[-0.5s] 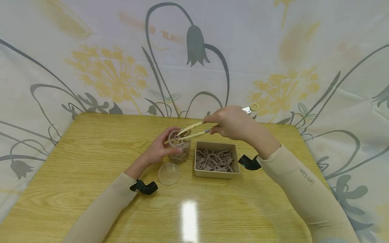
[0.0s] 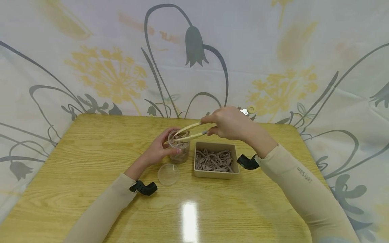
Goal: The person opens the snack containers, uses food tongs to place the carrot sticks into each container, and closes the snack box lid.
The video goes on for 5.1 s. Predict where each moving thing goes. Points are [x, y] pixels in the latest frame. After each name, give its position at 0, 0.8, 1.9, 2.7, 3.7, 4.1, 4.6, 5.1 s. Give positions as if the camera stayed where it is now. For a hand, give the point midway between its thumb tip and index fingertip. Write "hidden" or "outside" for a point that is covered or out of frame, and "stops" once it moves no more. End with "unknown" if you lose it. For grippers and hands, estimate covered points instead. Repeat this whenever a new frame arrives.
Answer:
yellow food tongs: [206, 127] [209, 124] [239, 144] [235, 154] stops
bunch of purple snack sticks: [177, 138] [178, 154] hidden hidden hidden hidden hidden hidden
right hand: [205, 130] [209, 126] [238, 145] [234, 153] [231, 154] [233, 155] [232, 156] [233, 152]

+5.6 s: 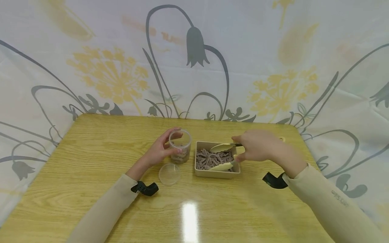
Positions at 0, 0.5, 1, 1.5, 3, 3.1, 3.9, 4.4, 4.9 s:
yellow food tongs: [236, 153] [232, 152] [237, 148] [241, 145] [219, 125] [218, 124] [208, 125] stops
bunch of purple snack sticks: [210, 159] [208, 157] [206, 152] [207, 149] [187, 132] [185, 133] [177, 136] [177, 136] [179, 139]
right hand: [234, 150] [232, 150] [239, 145] [243, 142] [222, 123] [220, 122] [210, 126] stops

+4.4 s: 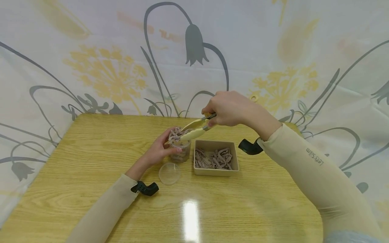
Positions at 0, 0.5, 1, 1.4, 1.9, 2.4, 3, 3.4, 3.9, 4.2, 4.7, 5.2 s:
yellow food tongs: [206, 123] [206, 123] [208, 121] [222, 119] [244, 132] [246, 145] [243, 148] [240, 147] [238, 147] [238, 145] [241, 138] [239, 128]
bunch of purple snack sticks: [176, 135] [178, 138] [179, 145] [179, 145] hidden hidden hidden hidden hidden hidden hidden hidden
bunch of purple snack sticks: hidden hidden hidden hidden hidden hidden hidden [215, 159] [210, 157] [209, 154] [209, 147] [205, 138]
right hand: [207, 124] [208, 125] [211, 124] [225, 117] [243, 130] [245, 144] [240, 147] [238, 147] [239, 147] [239, 142] [243, 135] [241, 125]

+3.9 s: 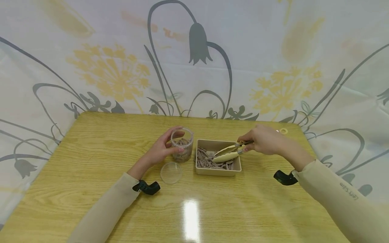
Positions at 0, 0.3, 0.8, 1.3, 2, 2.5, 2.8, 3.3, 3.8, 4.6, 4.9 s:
yellow food tongs: [240, 147] [240, 145] [244, 138] [241, 128] [220, 121] [212, 127] [213, 127] [220, 124] [236, 135] [241, 149] [238, 149]
bunch of purple snack sticks: [212, 157] [211, 154] [211, 147] [208, 138] [186, 130] [179, 136] [181, 143] [181, 143] hidden hidden hidden
right hand: [241, 147] [242, 143] [246, 135] [244, 125] [223, 119] [214, 124] [215, 125] [223, 120] [238, 132] [240, 149] [238, 150]

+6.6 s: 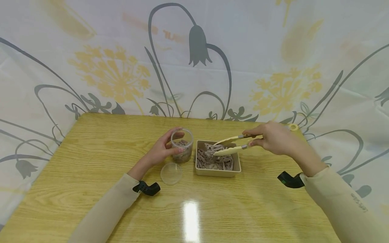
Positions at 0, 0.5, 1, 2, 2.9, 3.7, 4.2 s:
yellow food tongs: [244, 142] [245, 133] [229, 123] [210, 127] [211, 126] [228, 128] [238, 146]
bunch of purple snack sticks: [213, 150] [213, 141] [196, 130] [180, 136] [182, 136] [180, 141] [180, 141]
right hand: [246, 140] [248, 131] [233, 120] [212, 125] [213, 125] [231, 126] [239, 143]

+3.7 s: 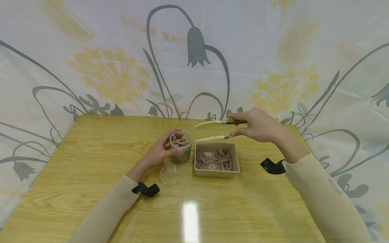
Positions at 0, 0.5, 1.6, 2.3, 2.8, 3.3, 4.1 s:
yellow food tongs: [227, 129] [236, 147] [227, 152] [228, 152] [230, 147] [230, 137] [208, 124]
bunch of purple snack sticks: hidden hidden [206, 162] [206, 160] [205, 156] [203, 144] [181, 134]
right hand: [230, 127] [238, 144] [224, 152] [227, 152] [232, 147] [233, 135] [210, 122]

